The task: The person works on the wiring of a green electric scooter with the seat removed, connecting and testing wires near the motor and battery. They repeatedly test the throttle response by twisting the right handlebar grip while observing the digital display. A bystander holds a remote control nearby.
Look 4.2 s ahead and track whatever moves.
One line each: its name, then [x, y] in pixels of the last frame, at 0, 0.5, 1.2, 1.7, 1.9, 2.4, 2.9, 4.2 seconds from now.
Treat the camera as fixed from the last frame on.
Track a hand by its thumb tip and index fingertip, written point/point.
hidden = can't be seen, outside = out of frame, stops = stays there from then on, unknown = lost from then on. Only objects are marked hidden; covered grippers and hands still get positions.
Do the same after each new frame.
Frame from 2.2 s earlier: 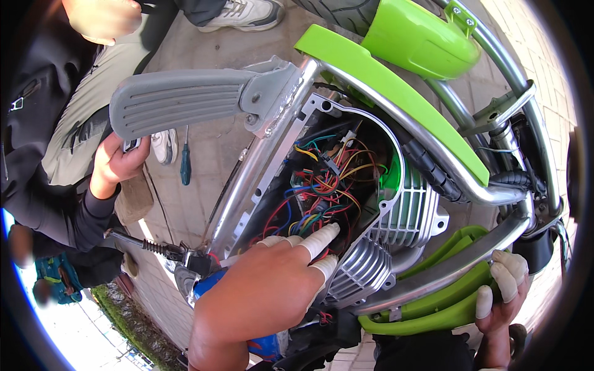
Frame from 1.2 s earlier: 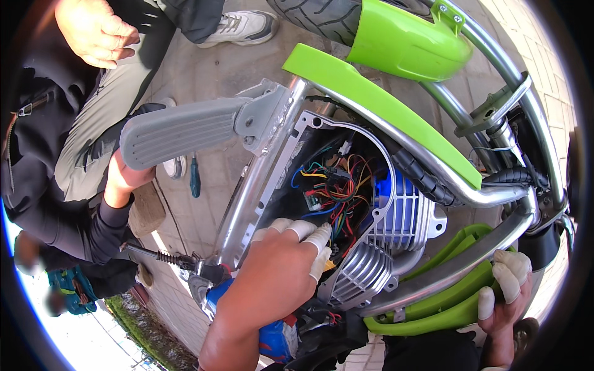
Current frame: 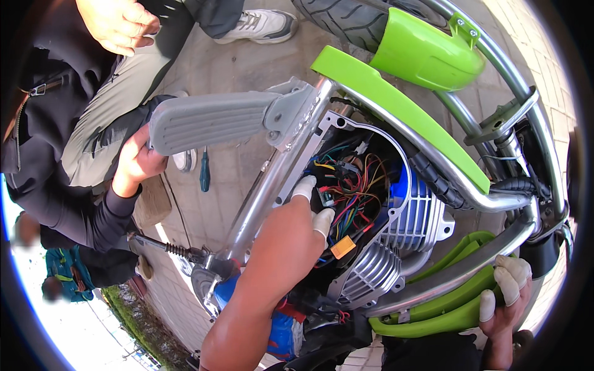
bundle of multicolored wires with connectors: [347, 193] [345, 193] [354, 199] [349, 198] [351, 200] [354, 202] [358, 201] [354, 204]
left hand: [321, 217]/[306, 190] [324, 217]/[311, 194] [328, 240]/[318, 209] [332, 235]/[316, 203] [334, 248]/[323, 202] [349, 262]/[332, 217] [345, 261]/[332, 226] [340, 265]/[330, 226]
right hand: [487, 297]/[500, 271] [487, 297]/[500, 271] [486, 299]/[500, 273] [486, 299]/[500, 273] [487, 299]/[501, 274] [504, 281]/[512, 268] [520, 290]/[525, 282] [518, 294]/[532, 284]

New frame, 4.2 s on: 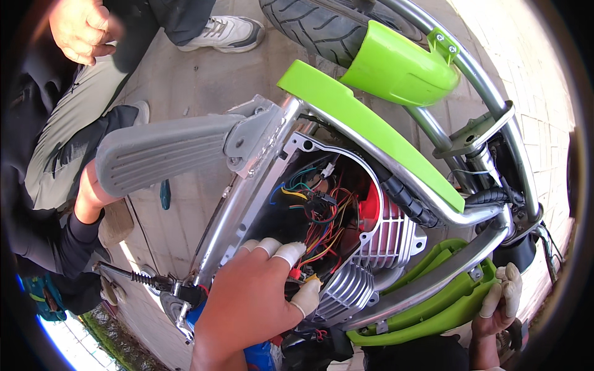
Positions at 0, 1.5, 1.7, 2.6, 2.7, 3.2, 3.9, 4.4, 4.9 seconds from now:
bundle of multicolored wires with connectors: [322, 225] [323, 222] [326, 219] [324, 217] [325, 216] [327, 203] [326, 194] [310, 208] [310, 208]
left hand: [313, 288]/[299, 249] [318, 279]/[301, 244] [319, 277]/[301, 243] [319, 276]/[301, 240] [319, 272]/[302, 237] [330, 250]/[308, 217] [328, 214]/[310, 199] [279, 260]/[266, 236] [266, 258]/[272, 241]
right hand: [496, 294]/[510, 285] [489, 301]/[512, 282] [492, 299]/[511, 285] [491, 294]/[502, 287] [493, 288]/[503, 281] [483, 284]/[497, 264] [464, 276]/[473, 266] [458, 272]/[465, 267] [469, 286]/[476, 275]

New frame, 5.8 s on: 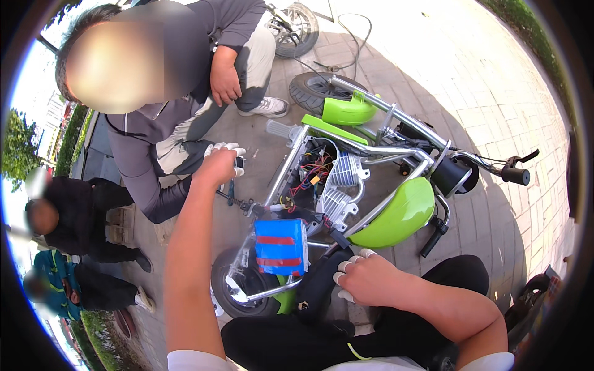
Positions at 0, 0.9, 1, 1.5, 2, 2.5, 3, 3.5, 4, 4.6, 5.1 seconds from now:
small black remote control with white tag: [239, 164] [320, 277] [311, 276] hidden hidden hidden hidden [309, 241] hidden hidden hidden
left hand: [239, 170]/[240, 154] [318, 282]/[318, 265] [312, 282]/[310, 265] [329, 291]/[327, 283] [318, 292]/[320, 283] [315, 284]/[318, 278] [312, 280]/[312, 276] [300, 249]/[305, 238] [288, 203]/[284, 198] [287, 211]/[286, 195] [285, 207]/[281, 192]
right hand: [345, 293]/[347, 279] [340, 307]/[340, 299] [341, 304]/[341, 295] [329, 268]/[332, 263] [336, 272]/[340, 266] [358, 264]/[352, 258] [339, 249]/[342, 242] [301, 247]/[302, 235] [291, 286]/[289, 281] [317, 221]/[312, 213] [325, 221]/[312, 209]

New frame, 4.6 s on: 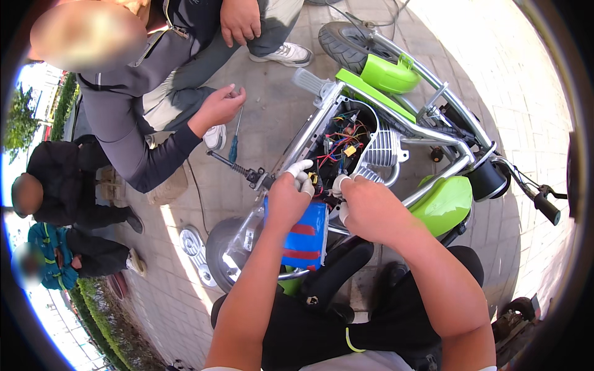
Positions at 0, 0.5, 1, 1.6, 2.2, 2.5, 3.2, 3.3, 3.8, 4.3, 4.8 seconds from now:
left hand: [307, 185]/[307, 164] [304, 180]/[301, 161] [303, 181]/[308, 173] [300, 181]/[305, 173] [300, 180]/[305, 172] [301, 181]/[306, 172] [298, 178]/[299, 166] [297, 178]/[297, 164] [296, 177]/[291, 165] stops
right hand: [349, 212]/[344, 199] [354, 207]/[339, 187] [354, 215]/[340, 196] [351, 206]/[348, 198] [348, 202]/[331, 172] [360, 195]/[347, 174] [350, 208]/[338, 188] [349, 207]/[345, 197] [349, 216]/[344, 205] [348, 217]/[337, 197] [348, 217]/[336, 195]

